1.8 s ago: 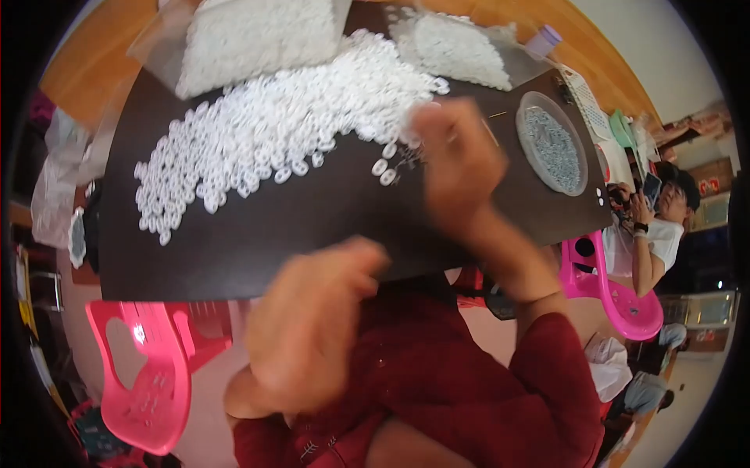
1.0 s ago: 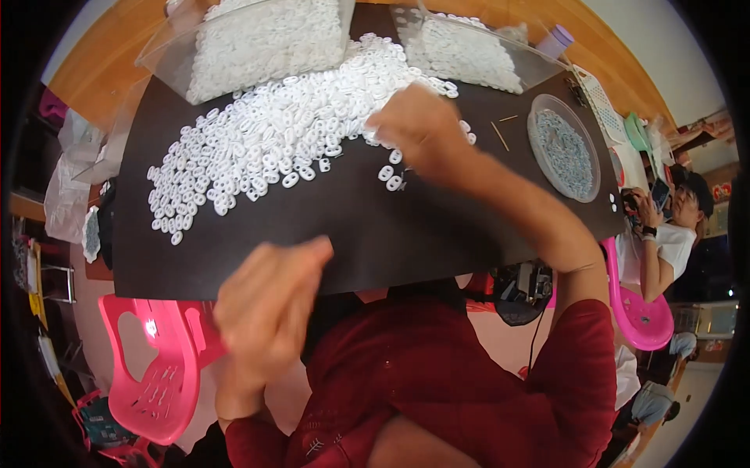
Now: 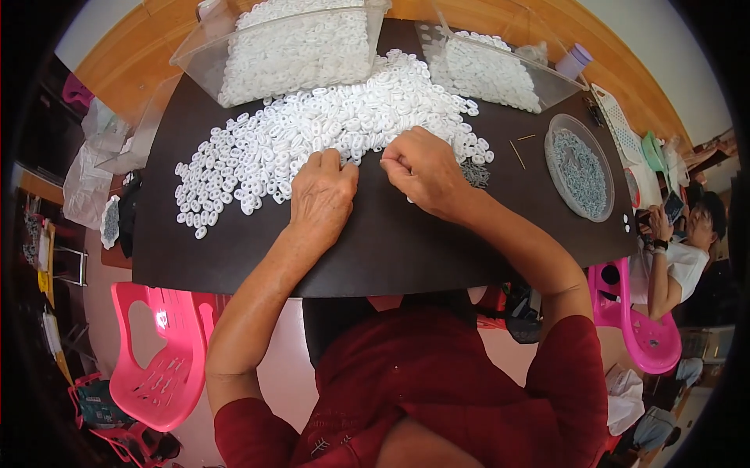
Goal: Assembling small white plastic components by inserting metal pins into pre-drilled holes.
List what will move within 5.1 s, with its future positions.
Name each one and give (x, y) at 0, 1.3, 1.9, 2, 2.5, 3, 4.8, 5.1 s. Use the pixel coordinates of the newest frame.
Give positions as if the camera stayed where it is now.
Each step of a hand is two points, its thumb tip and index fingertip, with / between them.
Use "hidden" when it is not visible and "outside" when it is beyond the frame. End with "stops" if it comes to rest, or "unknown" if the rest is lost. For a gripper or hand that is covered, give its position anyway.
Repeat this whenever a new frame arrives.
white oval plastic piece: hidden (348, 218) (345, 227) (346, 227) (346, 229) (346, 232) (329, 227) (337, 235)
white oval two-hole plastic piece: (334, 190) (334, 190) (334, 190) (334, 190) (334, 190) (334, 190) (347, 195) (344, 212)
small metal pin: hidden (359, 217) (354, 228) (355, 227) (353, 229) (352, 230) (332, 220) (337, 226)
left hand: (342, 182)/(342, 181) (352, 219)/(353, 219) (344, 226)/(348, 225) (345, 226)/(349, 225) unknown
right hand: (387, 162)/(393, 160) (374, 220)/(370, 210) (362, 230)/(361, 218) (363, 231)/(362, 219) (360, 231)/(359, 220) (358, 234)/(358, 225) (349, 201)/(354, 193) (350, 204)/(345, 203)

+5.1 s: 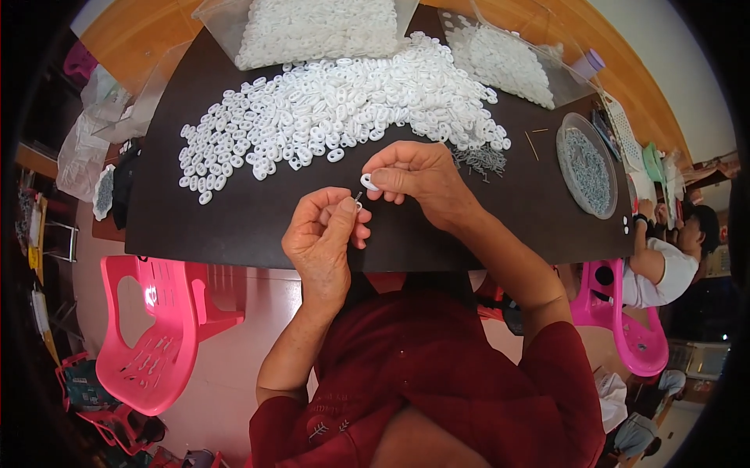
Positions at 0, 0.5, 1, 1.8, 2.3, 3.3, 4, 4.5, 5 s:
white oval plastic piece: (357, 206) (360, 209) (360, 209) (362, 204) (359, 199) (361, 211) (356, 221) stops
white oval two-hole plastic piece: (369, 181) (365, 189) (360, 191) (358, 193) (359, 190) (363, 202) (355, 211) (358, 216) (360, 217)
left hand: (347, 200)/(346, 192) (350, 202)/(349, 196) (352, 201)/(351, 198) (355, 201)/(350, 178) (347, 193)/(349, 178) (350, 209)/(354, 189) (337, 216)/(341, 200) (338, 221)/(347, 206) (343, 216)/(351, 203)
right hand: (373, 175)/(366, 174) (370, 182)/(363, 181) (367, 189)/(359, 183) (371, 195)/(365, 189) (366, 204)/(360, 179) (361, 218)/(366, 193) (354, 224)/(361, 200) (354, 226)/(363, 203) (359, 221)/(367, 204)

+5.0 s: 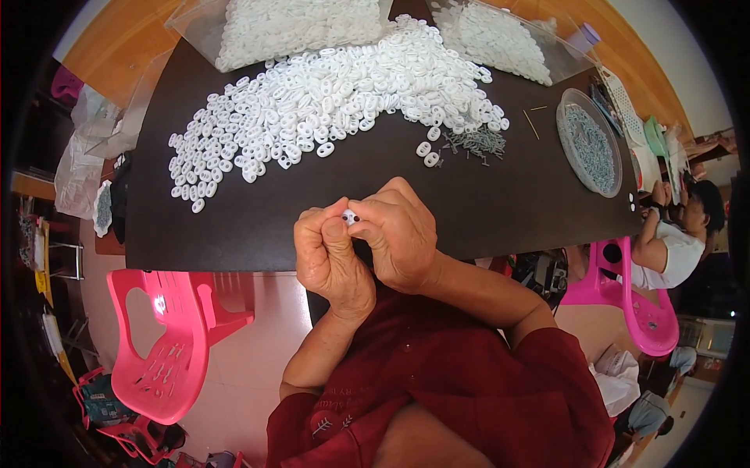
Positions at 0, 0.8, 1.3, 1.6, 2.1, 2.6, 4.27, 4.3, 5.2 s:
white oval two-hole plastic piece: (430, 159) (430, 159) (430, 159) (430, 159) (430, 159) (382, 155) (385, 192) stops
left hand: (334, 215)/(342, 200) (315, 169)/(316, 157) (418, 159)/(429, 148) (374, 163)/(389, 146) (346, 171)/(349, 146) (356, 173)/(355, 149) (292, 195)/(288, 179) (279, 193)/(274, 177) (285, 173)/(282, 165)
right hand: (352, 219)/(358, 201) (567, 18)/(568, 10) (465, 122)/(462, 115) (458, 147)/(455, 141) (401, 153)/(393, 142) (386, 160)/(391, 152) (442, 170)/(442, 163) (442, 169)/(441, 161) (434, 165)/(438, 163)

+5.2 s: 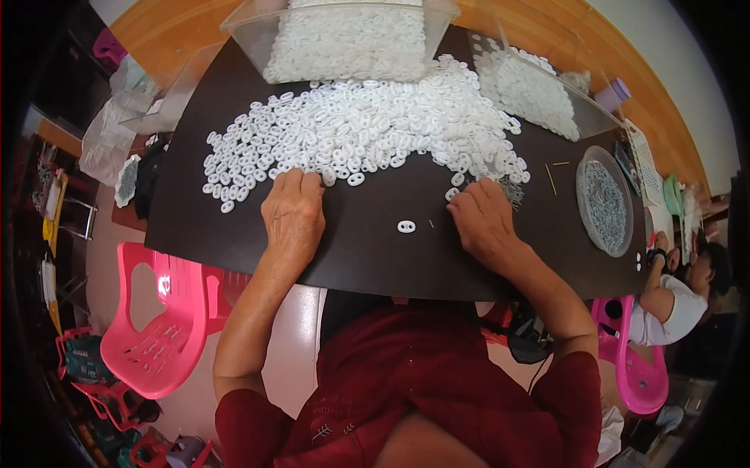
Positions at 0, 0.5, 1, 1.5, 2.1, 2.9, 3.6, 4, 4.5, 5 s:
small metal pin: (431, 223) (431, 223) (431, 223) (431, 223) (431, 223) (431, 223) (431, 223) (421, 221) (407, 217) (404, 223)
small metal pin: hidden hidden (442, 199) (414, 217) (407, 224) (410, 219) (438, 202) hidden hidden hidden
left hand: (316, 191)/(314, 183) (335, 202)/(339, 197) (345, 208)/(343, 202) (399, 215)/(401, 210) (404, 225)/(404, 222) (401, 213)/(402, 214) unknown
right hand: (455, 206)/(459, 206) (460, 202)/(459, 200) (448, 204)/(446, 194) (422, 224)/(418, 207) (413, 232)/(411, 214) (419, 225)/(417, 209) (448, 203)/(451, 196) (431, 226)/(432, 222) (422, 219)/(425, 212) (414, 224)/(415, 217)

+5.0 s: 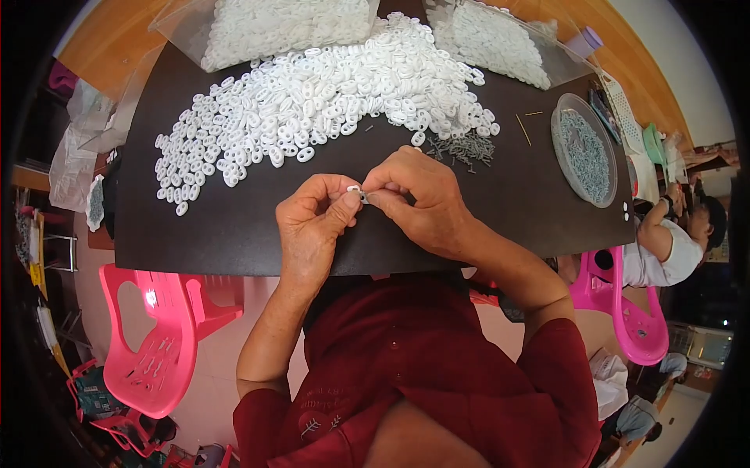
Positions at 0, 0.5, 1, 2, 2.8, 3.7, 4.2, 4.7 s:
white oval two-hole plastic piece: (364, 199) hidden hidden (364, 200) (356, 180) (350, 181) stops
white oval plastic piece: (354, 190) (355, 192) (347, 190) (331, 188) (348, 203) stops
small metal pin: (362, 193) (362, 193) (355, 193) (337, 183) (349, 194) stops
left hand: (356, 190)/(356, 188) (359, 194)/(357, 192) (348, 191)/(352, 186) (320, 183)/(326, 179) (338, 195)/(338, 189) stops
right hand: (373, 192)/(373, 185) (367, 195)/(366, 182) (363, 190)/(363, 182) (372, 202)/(368, 192) (365, 181)/(358, 170) (359, 185)/(352, 173) stops

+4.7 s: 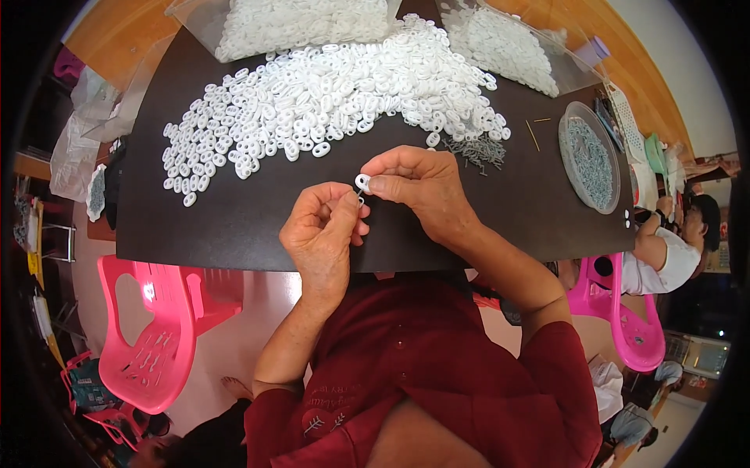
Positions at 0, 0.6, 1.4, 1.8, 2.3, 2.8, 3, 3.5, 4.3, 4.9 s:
white oval two-hole plastic piece: (363, 183) (360, 188) (364, 188) (363, 191) (362, 191) (360, 196) (361, 199) (360, 202) (356, 211) (567, 16)
white oval plastic piece: (360, 200) (362, 198) (362, 198) (364, 200) (363, 200) (360, 205) (361, 207) (360, 210) (356, 213) (566, 17)
left hand: (352, 192)/(351, 191) (353, 195)/(351, 174) (352, 193)/(351, 178) (356, 198)/(355, 177) (352, 198)/(350, 177) (344, 201)/(348, 185) (345, 207)/(348, 190) (340, 210)/(344, 193) (337, 207)/(348, 199) (312, 204)/(305, 182)
right hand: (372, 184)/(365, 172) (372, 188)/(365, 179) (368, 201)/(368, 178) (368, 207)/(370, 183) (368, 207)/(370, 182) (364, 212)/(366, 184) (366, 213)/(367, 187) (364, 212)/(367, 186) (359, 215)/(363, 199) (565, 22)/(568, 14)

